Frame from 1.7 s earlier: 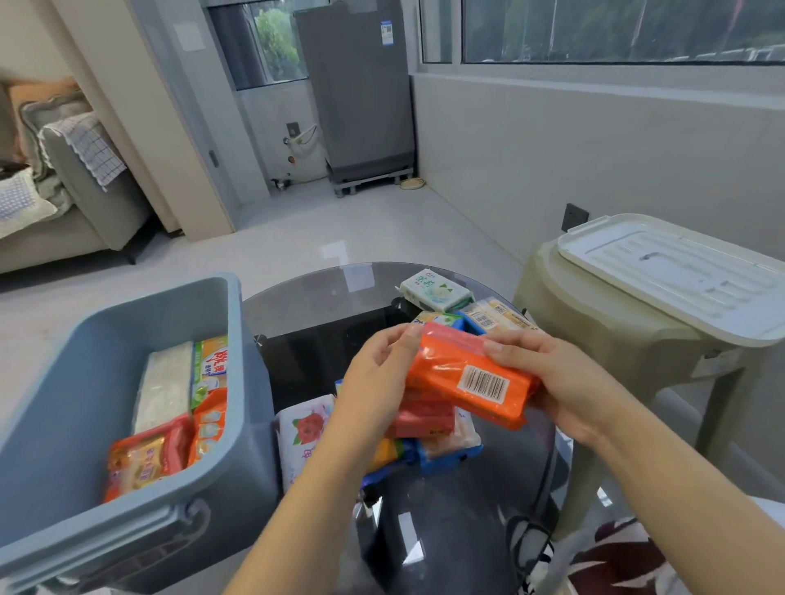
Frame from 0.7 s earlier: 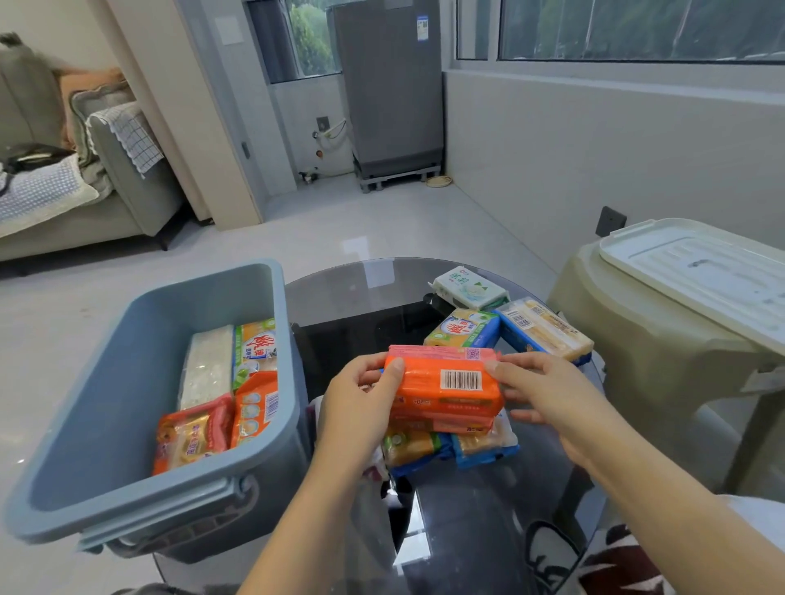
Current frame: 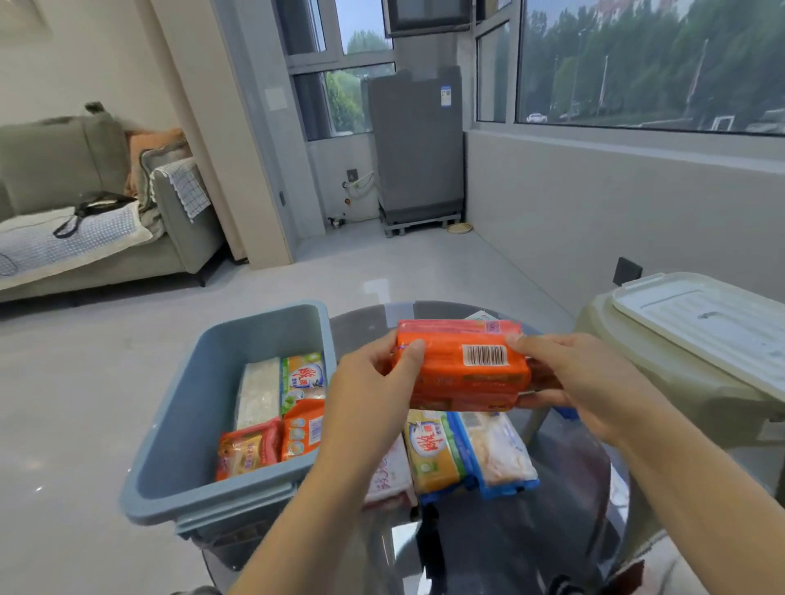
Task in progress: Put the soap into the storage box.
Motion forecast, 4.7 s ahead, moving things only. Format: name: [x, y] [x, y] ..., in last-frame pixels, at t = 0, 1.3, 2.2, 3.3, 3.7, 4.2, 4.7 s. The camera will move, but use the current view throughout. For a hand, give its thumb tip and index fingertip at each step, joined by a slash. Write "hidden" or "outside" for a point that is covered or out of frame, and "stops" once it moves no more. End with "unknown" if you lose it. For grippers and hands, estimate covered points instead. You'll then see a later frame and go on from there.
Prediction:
orange soap pack with barcode: [462, 356] [281, 352] [296, 351] stops
red-orange soap pack: [464, 396] [305, 392] [316, 392] [300, 395] stops
yellow, green and blue soap pack: [488, 367] [488, 367] [488, 367] [488, 367] [488, 367] [488, 372] [480, 386]
left hand: [421, 333]/[438, 340] [272, 372]/[263, 388] [299, 354]/[300, 375] [435, 381]/[438, 365] [457, 410]/[460, 399] [467, 367]/[465, 368] [466, 392]/[465, 390]
right hand: [502, 338]/[491, 357] [266, 319]/[276, 324] [302, 331]/[298, 301] [467, 387]/[449, 378] [508, 421]/[498, 410] [498, 386]/[491, 381] [499, 400]/[494, 401]

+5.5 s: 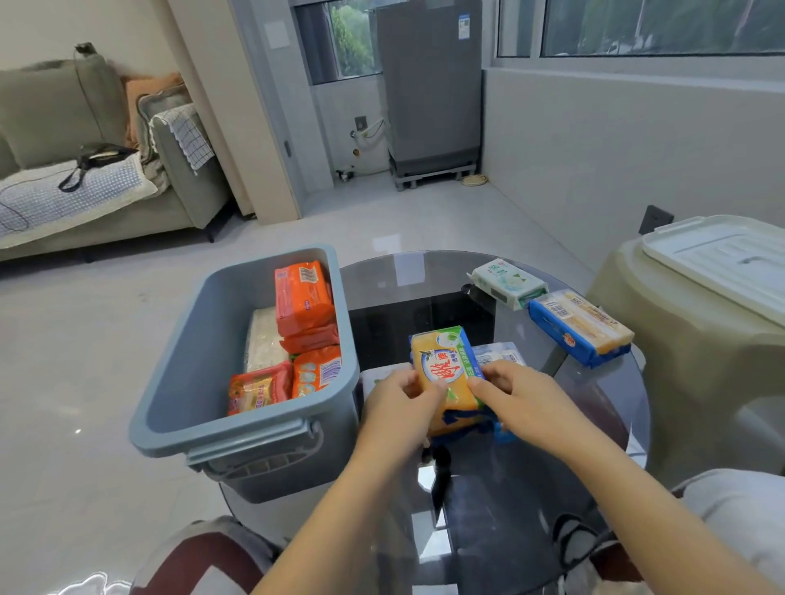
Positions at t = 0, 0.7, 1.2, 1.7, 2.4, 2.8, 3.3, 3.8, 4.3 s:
yellow, green and blue soap pack: [446, 369] [453, 361] [461, 327] [345, 269] [274, 349] [293, 355] [312, 354] [300, 348] [300, 348]
yellow, green and blue soap pack: [457, 421] [461, 417] [473, 389] [378, 340] hidden hidden hidden hidden hidden
left hand: [444, 374]/[446, 366] [448, 366]/[451, 352] [453, 330]/[453, 309] [328, 271]/[339, 269] [271, 355]/[272, 357] [286, 351]/[285, 366] [301, 350]/[302, 362] [281, 305]/[286, 292] [419, 356]/[435, 324]
right hand: [466, 373]/[465, 366] [469, 361]/[462, 358] [485, 319]/[480, 302] [364, 249]/[368, 243] [274, 351]/[294, 344] [295, 344]/[310, 316] [324, 320]/[329, 284] [345, 332]/[337, 297] [470, 358]/[444, 358]

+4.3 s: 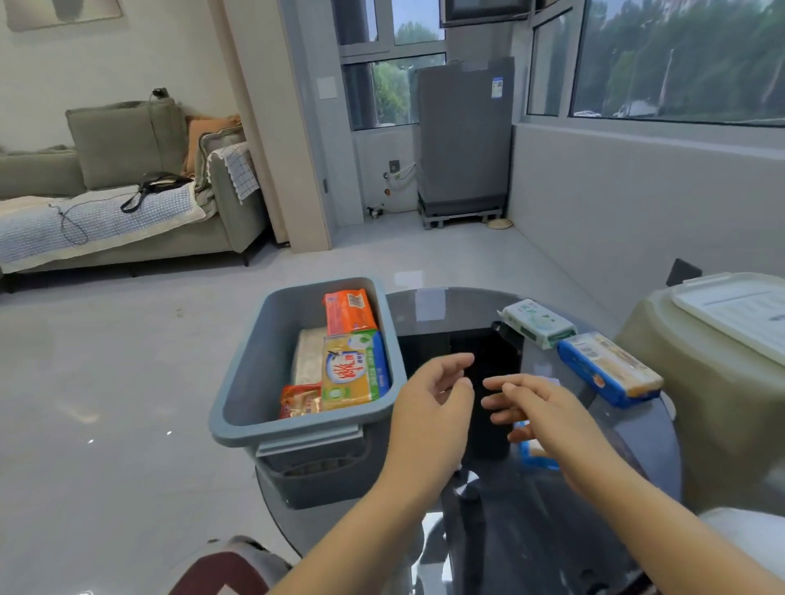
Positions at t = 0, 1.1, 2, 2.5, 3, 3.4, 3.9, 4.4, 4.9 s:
white soap pack with rose print: hidden [463, 412] [547, 295] [540, 303] [530, 274] [458, 244] [306, 275] [298, 315] [298, 324]
pale green soap pack: [537, 323] [537, 323] [537, 323] [537, 323] [540, 319] [460, 306] [305, 328] [302, 368] [300, 373]
left hand: [463, 378]/[479, 350] [454, 427]/[462, 390] [541, 306]/[546, 296] [537, 307]/[531, 302] [518, 281]/[515, 265] [436, 251]/[447, 232] [287, 276]/[294, 257] [278, 324]/[294, 315] [282, 333]/[297, 322]
right hand: [506, 386]/[482, 384] [478, 425]/[468, 418] [561, 299]/[553, 294] [554, 297]/[548, 318] [545, 274]/[534, 291] [469, 246]/[457, 258] [313, 279]/[312, 286] [303, 321]/[317, 321] [301, 325]/[318, 326]

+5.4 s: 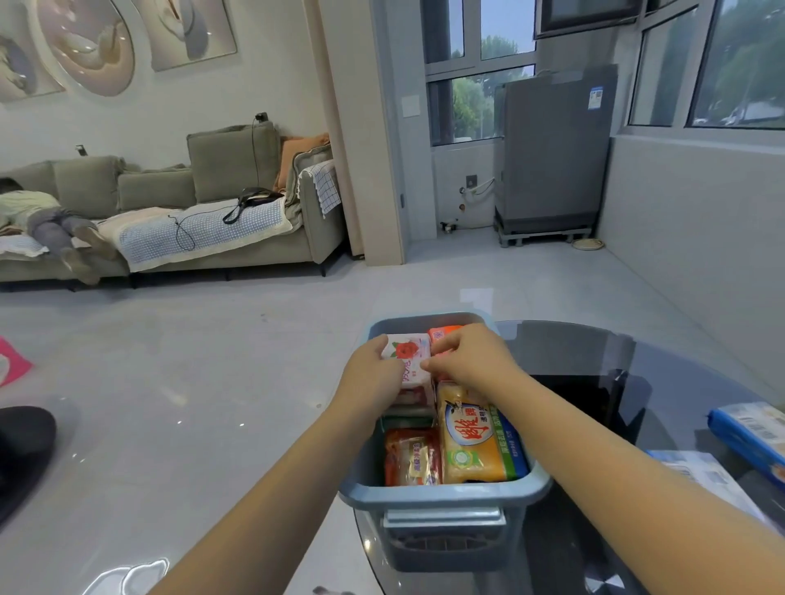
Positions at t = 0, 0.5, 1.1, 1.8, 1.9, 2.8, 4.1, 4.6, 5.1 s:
clear and blue soap pack: [705, 481] [705, 481] [734, 518] outside outside [766, 455] [401, 397] [394, 424] [400, 433]
tan and blue soap pack: [752, 437] [752, 437] [752, 437] [752, 437] [752, 437] [767, 526] [412, 455] hidden hidden
left hand: [395, 357]/[400, 336] [568, 397]/[594, 369] [713, 504]/[708, 471] outside/[756, 400] outside/[766, 389] [731, 440]/[735, 432] [393, 370]/[402, 385] [395, 392]/[382, 400] [400, 389]/[358, 407]
right hand: [420, 356]/[427, 353] [604, 401]/[585, 382] [753, 504]/[757, 467] outside outside [783, 471]/[761, 459] [422, 392]/[428, 388] [408, 411]/[423, 412] [394, 393]/[438, 400]

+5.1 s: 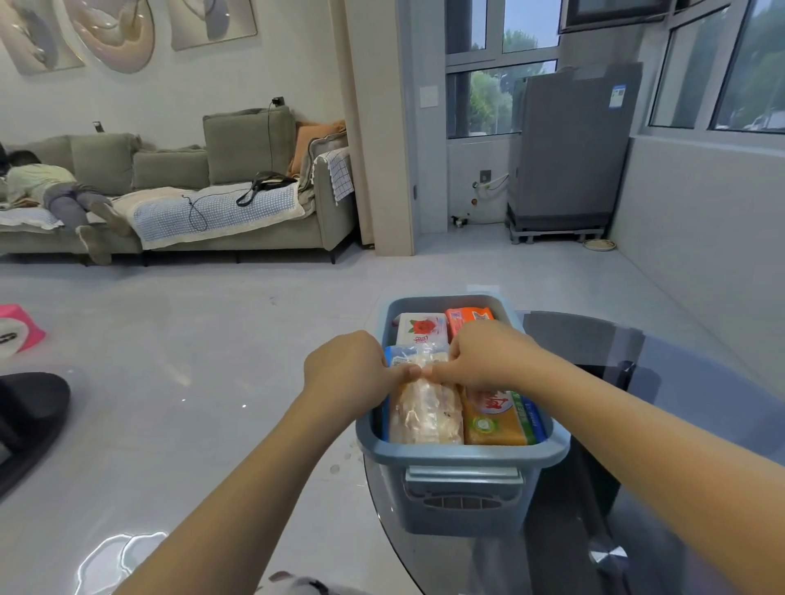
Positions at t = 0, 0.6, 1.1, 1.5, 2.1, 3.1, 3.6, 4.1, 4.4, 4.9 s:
clear and blue soap pack: [423, 396] [428, 403] [427, 407] [533, 310] stops
blue plastic storage box: [461, 412] [461, 412] [461, 412] [461, 412] [498, 410] [628, 387] [601, 371] [590, 360] [594, 361] [595, 368]
left hand: [420, 361]/[377, 376] [410, 345]/[379, 376] [417, 360]/[379, 351] [400, 379]/[372, 350] [421, 372]/[417, 348] [559, 361]/[549, 356] [501, 314]/[483, 319] [488, 296]/[491, 311] [500, 308]/[484, 293] outside
right hand: [414, 363]/[457, 372] [422, 347]/[439, 366] [423, 364]/[444, 361] [481, 331]/[483, 318] [565, 354]/[556, 373] [718, 357]/[699, 368] [617, 350]/[610, 354] [577, 338]/[575, 342] [600, 360]/[591, 376] outside

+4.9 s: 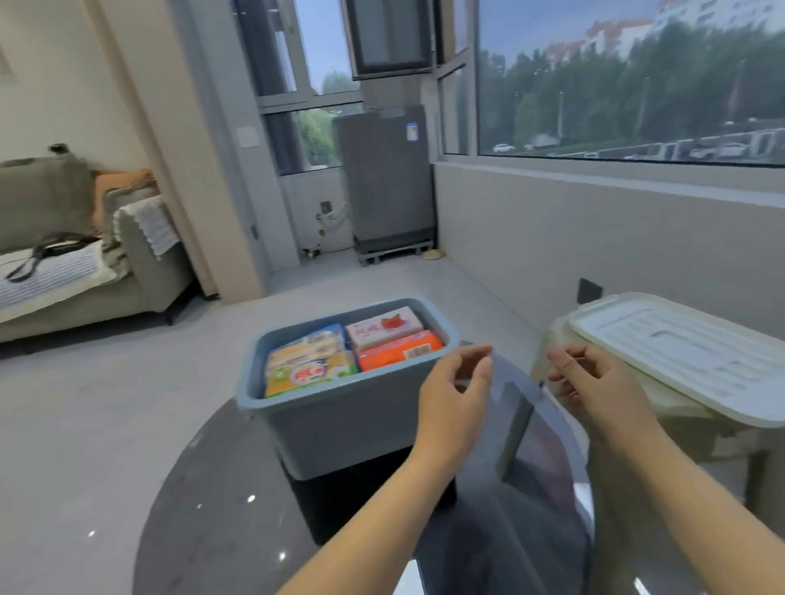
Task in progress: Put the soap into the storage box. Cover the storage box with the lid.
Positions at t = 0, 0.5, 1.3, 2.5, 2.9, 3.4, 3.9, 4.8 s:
white box lid with handle: [684, 350] [714, 345] [657, 304] [330, 301] [326, 309] [338, 339] [343, 345] [341, 344]
left hand: [488, 360]/[496, 347] [605, 364]/[611, 364] [587, 283]/[569, 242] [227, 286]/[241, 305] [237, 332]/[250, 349] [254, 352]/[259, 373] [263, 362]/[257, 363] [247, 357]/[252, 372]
right hand: [550, 349]/[546, 359] [672, 380]/[674, 375] [687, 294]/[691, 299] [425, 237]/[445, 206] [437, 294]/[446, 273] [447, 327]/[438, 328] [424, 316]/[436, 321] [429, 314]/[429, 323]

